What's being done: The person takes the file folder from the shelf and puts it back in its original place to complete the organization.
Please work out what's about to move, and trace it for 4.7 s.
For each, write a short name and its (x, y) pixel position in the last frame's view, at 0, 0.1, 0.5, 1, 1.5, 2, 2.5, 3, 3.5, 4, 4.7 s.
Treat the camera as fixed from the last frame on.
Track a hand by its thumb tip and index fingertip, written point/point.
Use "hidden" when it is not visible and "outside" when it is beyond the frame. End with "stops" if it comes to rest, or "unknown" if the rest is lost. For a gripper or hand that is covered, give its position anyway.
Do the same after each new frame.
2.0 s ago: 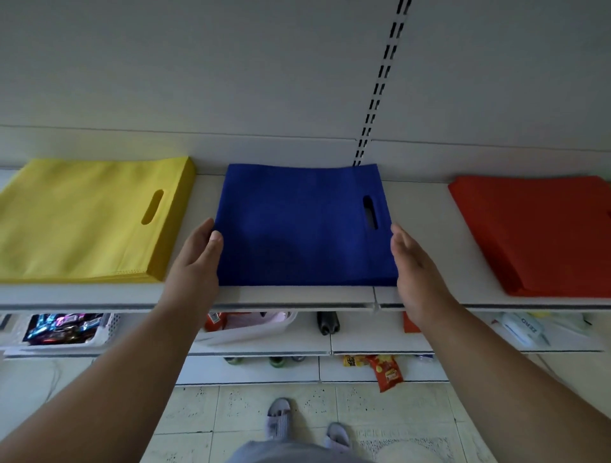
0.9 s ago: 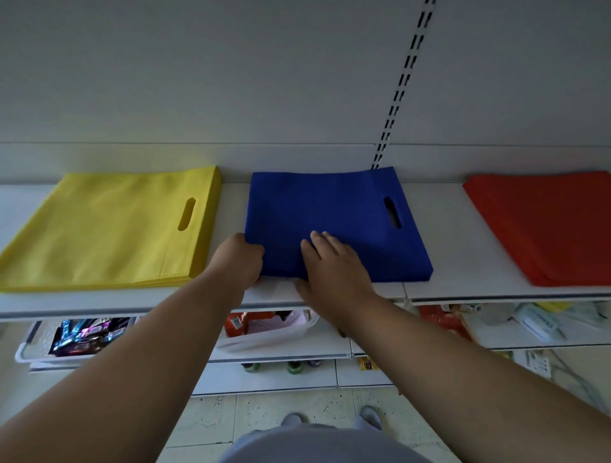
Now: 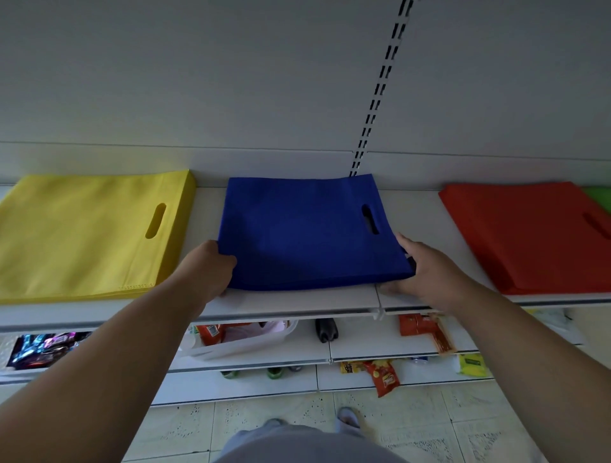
left hand: (230, 258)/(225, 254) (232, 259)/(232, 258) (228, 213)/(223, 223) (226, 218)/(233, 223) (235, 200)/(228, 187) (227, 237)/(224, 220) (221, 245)/(218, 229) (236, 249)/(223, 224) (270, 247)/(265, 218) (272, 249)/(266, 218) (268, 208)/(263, 183)
right hand: (376, 287)/(376, 234) (377, 285)/(379, 233) (382, 214)/(381, 234) (380, 209)/(375, 211) (379, 177)/(370, 185) (397, 215)/(385, 208) (402, 238)/(391, 225) (392, 235)/(392, 222) (284, 245)/(295, 214) (329, 253)/(355, 213) (285, 210)/(288, 184)

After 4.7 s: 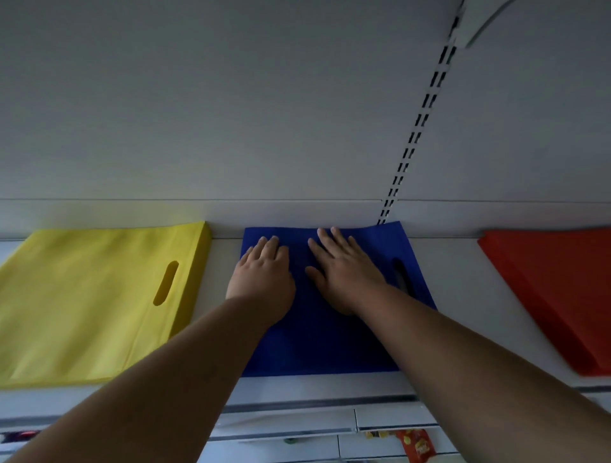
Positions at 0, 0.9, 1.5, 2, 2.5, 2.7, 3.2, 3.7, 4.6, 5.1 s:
stack of red fabric bags: (573, 294) (573, 294) (573, 294) (573, 294) (573, 294) (573, 294) (572, 287) (503, 274) (506, 284) (508, 284)
left hand: (290, 265)/(284, 236) (292, 260)/(284, 233) (316, 326)/(302, 278) (309, 338)/(298, 291) (450, 368)/(439, 323) (562, 381)/(546, 341) outside/(608, 329) (519, 311)/(526, 311) (555, 354)/(533, 305) (558, 367)/(523, 309)
right hand: (308, 266)/(311, 235) (357, 261)/(392, 227) (339, 309)/(360, 267) (363, 311)/(387, 266) (571, 322)/(575, 276) outside outside outside outside outside

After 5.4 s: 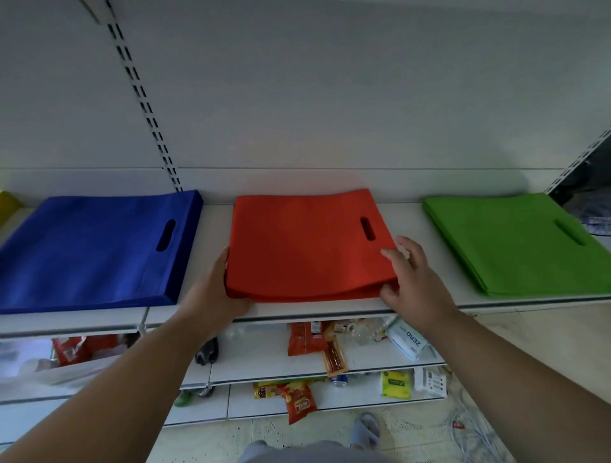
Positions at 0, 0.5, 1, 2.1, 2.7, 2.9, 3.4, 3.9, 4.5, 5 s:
stack of red fabric bags: (309, 245) (308, 244) (309, 244) (300, 244) (291, 245) (299, 246) (298, 246) stops
left hand: (259, 300)/(251, 250) (257, 301)/(245, 237) (255, 270)/(239, 243) (241, 256)/(233, 241) (233, 246)/(229, 228) (242, 244)/(232, 225) (231, 247)/(222, 227) (233, 257)/(215, 237) (242, 303)/(224, 251) (237, 296)/(224, 256)
right hand: (386, 290)/(383, 253) (383, 279)/(373, 259) (342, 304)/(358, 256) (360, 293)/(363, 256) (359, 240)/(358, 232) (366, 237)/(372, 228) (376, 221)/(370, 223) (376, 242)/(371, 233) (368, 295)/(371, 247) (362, 291)/(367, 248)

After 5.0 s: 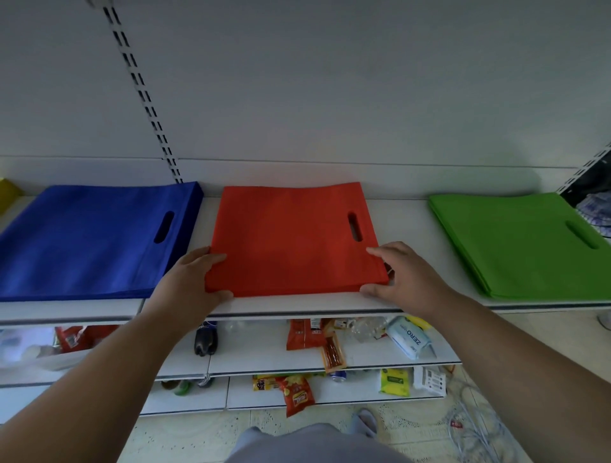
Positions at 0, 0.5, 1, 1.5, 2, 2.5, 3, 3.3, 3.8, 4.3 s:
left hand: (233, 291)/(222, 250) (222, 295)/(219, 251) (219, 254)/(218, 260) (230, 249)/(226, 252) (226, 241)/(230, 234) (215, 261)/(223, 259) (220, 247)/(225, 252) (226, 241)/(218, 238) (223, 264)/(226, 264) (221, 261)/(224, 264)
right hand: (360, 290)/(367, 246) (354, 285)/(361, 250) (302, 289)/(325, 270) (289, 287)/(314, 264) (249, 281)/(269, 256) (359, 290)/(364, 253) (364, 242)/(374, 241) (362, 234)/(359, 245) (364, 246)/(370, 263) (364, 240)/(367, 256)

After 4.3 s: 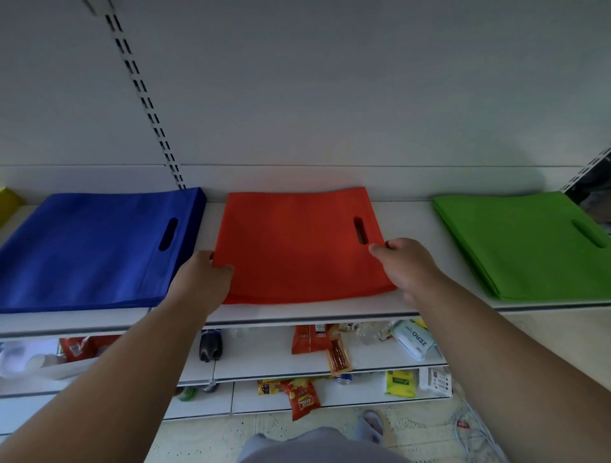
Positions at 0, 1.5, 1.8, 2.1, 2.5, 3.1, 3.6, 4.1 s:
left hand: (227, 268)/(231, 271) (229, 264)/(232, 271) (231, 271)/(233, 283) (238, 265)/(242, 265) (235, 265)/(239, 267) (248, 297)/(234, 242) (236, 297)/(221, 252) (237, 288)/(215, 250)
right hand: (370, 244)/(374, 259) (354, 243)/(359, 247) (371, 251)/(377, 263) (370, 245)/(370, 257) (376, 247)/(372, 253) (369, 300)/(384, 228) (361, 302)/(380, 241) (246, 301)/(262, 271)

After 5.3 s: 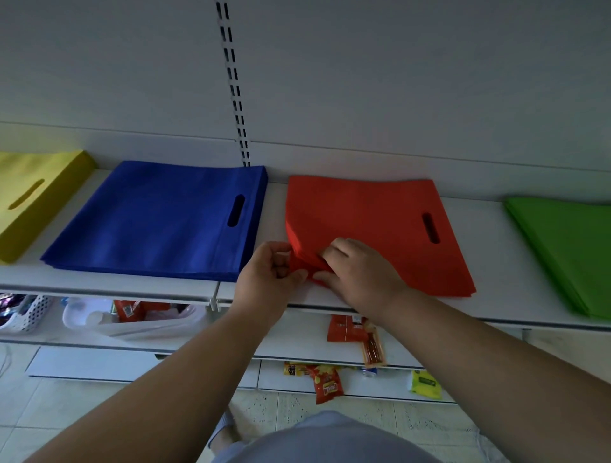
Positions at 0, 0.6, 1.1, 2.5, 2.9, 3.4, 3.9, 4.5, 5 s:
left hand: (306, 272)/(295, 250) (298, 273)/(295, 250) (304, 269)/(292, 247) (300, 278)/(292, 245) (297, 275)/(289, 243) (309, 234)/(287, 224) (289, 253)/(303, 252) (305, 253)/(312, 252) (311, 240)/(309, 240)
right hand: (315, 272)/(327, 261) (317, 268)/(325, 259) (313, 277)/(323, 262) (311, 277)/(320, 263) (322, 270)/(329, 275) (310, 292)/(323, 252) (350, 284)/(359, 237) (411, 287)/(443, 246) (431, 293)/(445, 247)

